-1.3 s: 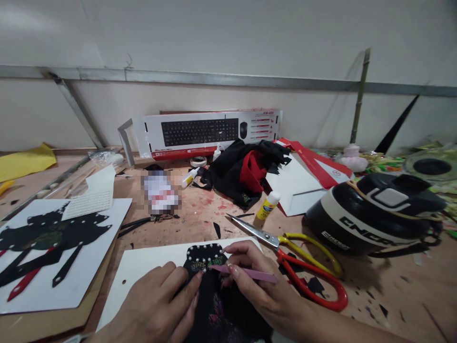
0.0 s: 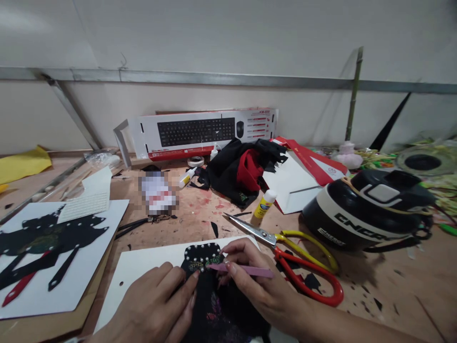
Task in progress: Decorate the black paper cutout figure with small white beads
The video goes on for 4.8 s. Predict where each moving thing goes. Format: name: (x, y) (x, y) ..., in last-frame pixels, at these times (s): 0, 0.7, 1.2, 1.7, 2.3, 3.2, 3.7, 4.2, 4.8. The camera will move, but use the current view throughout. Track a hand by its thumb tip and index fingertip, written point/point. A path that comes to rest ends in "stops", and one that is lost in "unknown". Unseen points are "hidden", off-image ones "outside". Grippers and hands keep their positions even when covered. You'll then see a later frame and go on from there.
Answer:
pink tweezers: (243, 270) (249, 250) (250, 249) (248, 249) (249, 249) (252, 251) (254, 259) (246, 265) (252, 257)
left hand: (188, 295)/(199, 280) (189, 295)/(202, 277) (186, 294)/(203, 275) (185, 297)/(204, 272) (192, 298)/(204, 273) (100, 211)/(98, 191) (60, 204)/(48, 196) unknown
right hand: (227, 261)/(223, 255) (235, 235)/(234, 235) (236, 236)/(233, 235) (234, 236)/(231, 235) (231, 239)/(229, 238) (235, 243)/(231, 241) (232, 250)/(230, 251) (235, 266)/(222, 257) (251, 253)/(234, 253)

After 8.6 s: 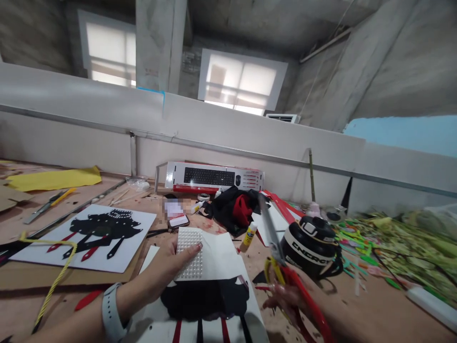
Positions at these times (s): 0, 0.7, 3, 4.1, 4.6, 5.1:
pink tweezers: (266, 288) (234, 259) (230, 249) hidden (231, 252) hidden
red and yellow handled scissors: (277, 259) (252, 245) (234, 254) (256, 247) (249, 259) (268, 257)
white sheet of beads: (206, 255) hidden (106, 205) stops
clear plastic bead sheet: hidden hidden hidden (206, 284) (213, 279) (210, 269)
right hand: (265, 280)/(264, 278) (239, 253)/(240, 249) (225, 259)/(232, 260) (247, 237)/(238, 251) (232, 262)/(229, 256) (237, 260)/(241, 261)

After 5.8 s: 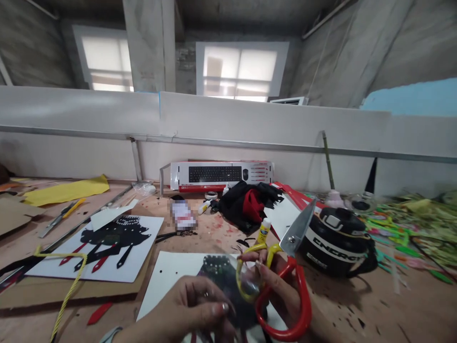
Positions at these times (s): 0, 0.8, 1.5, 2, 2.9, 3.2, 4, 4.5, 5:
red and yellow handled scissors: (287, 250) (282, 260) (284, 266) (291, 288) (273, 290) (269, 285) (276, 265) (254, 288) (248, 276)
clear plastic bead sheet: (225, 293) (225, 298) (225, 291) (225, 295) (233, 311) (237, 303) (243, 298) (239, 316) (218, 287)
left hand: (225, 306)/(226, 309) (225, 293)/(225, 304) (227, 299)/(223, 307) (219, 290)/(221, 312) (233, 317)/(231, 306) (229, 297)/(222, 308) (226, 305)/(233, 321) (212, 281)/(223, 293) (191, 253)/(199, 256)
right hand: (259, 263)/(253, 261) (247, 275)/(249, 267) (247, 275)/(249, 275) (244, 296)/(247, 286) (244, 306)/(250, 302) (245, 294)/(252, 293) (253, 273)/(260, 276) (240, 296)/(245, 292) (251, 294)/(250, 271)

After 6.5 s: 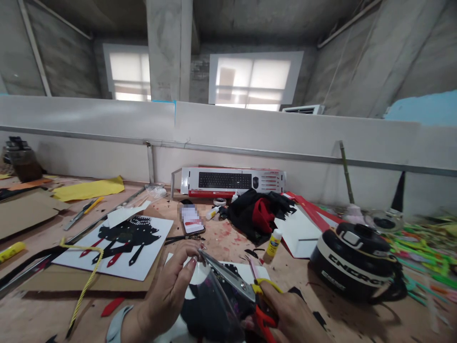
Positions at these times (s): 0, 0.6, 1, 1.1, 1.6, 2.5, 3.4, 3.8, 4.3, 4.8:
clear plastic bead sheet: (218, 298) (217, 300) (217, 300) (217, 300) (217, 301) (217, 301) (206, 300) (194, 302) stops
left hand: (192, 256)/(202, 260) (192, 256)/(202, 260) (189, 255)/(200, 260) (189, 256)/(200, 259) (190, 256)/(201, 262) (189, 257)/(202, 256) (189, 254)/(197, 266) (190, 253)/(196, 270) stops
right hand: (249, 316)/(260, 313) (250, 322)/(261, 316) (251, 322)/(260, 316) (250, 322)/(260, 316) (251, 320)/(259, 313) (247, 325)/(258, 316) (253, 322)/(261, 314) (254, 325)/(260, 313) (258, 320)/(259, 309) (255, 320)/(261, 313)

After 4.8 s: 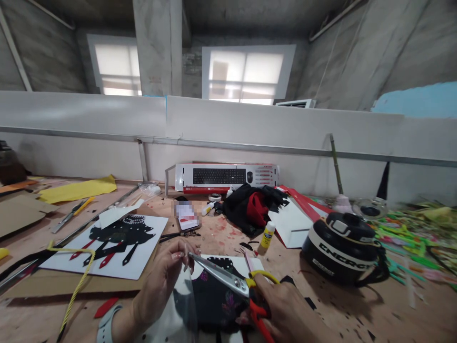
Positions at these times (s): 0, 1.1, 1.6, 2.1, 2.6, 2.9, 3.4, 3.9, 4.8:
red and yellow handled scissors: (247, 289) (245, 293) (245, 294) (245, 294) (247, 290) (247, 288) (245, 294) (246, 293) (272, 259)
clear plastic bead sheet: (185, 297) (197, 296) (191, 297) (198, 297) (199, 295) (198, 294) (197, 295) (198, 296) (213, 206)
left hand: (184, 248)/(187, 265) (185, 251)/(190, 261) (182, 252)/(186, 264) (189, 249)/(190, 260) (188, 246)/(189, 256) (186, 245)/(188, 254) (187, 248)/(188, 253) (187, 248)/(188, 255) (212, 211)/(210, 215)
right hand: (249, 309)/(256, 302) (242, 318)/(252, 317) (241, 318)/(251, 318) (243, 319)/(247, 316) (246, 316)/(248, 308) (245, 316)/(256, 313) (242, 322)/(254, 323) (243, 318)/(251, 318) (262, 269)/(276, 276)

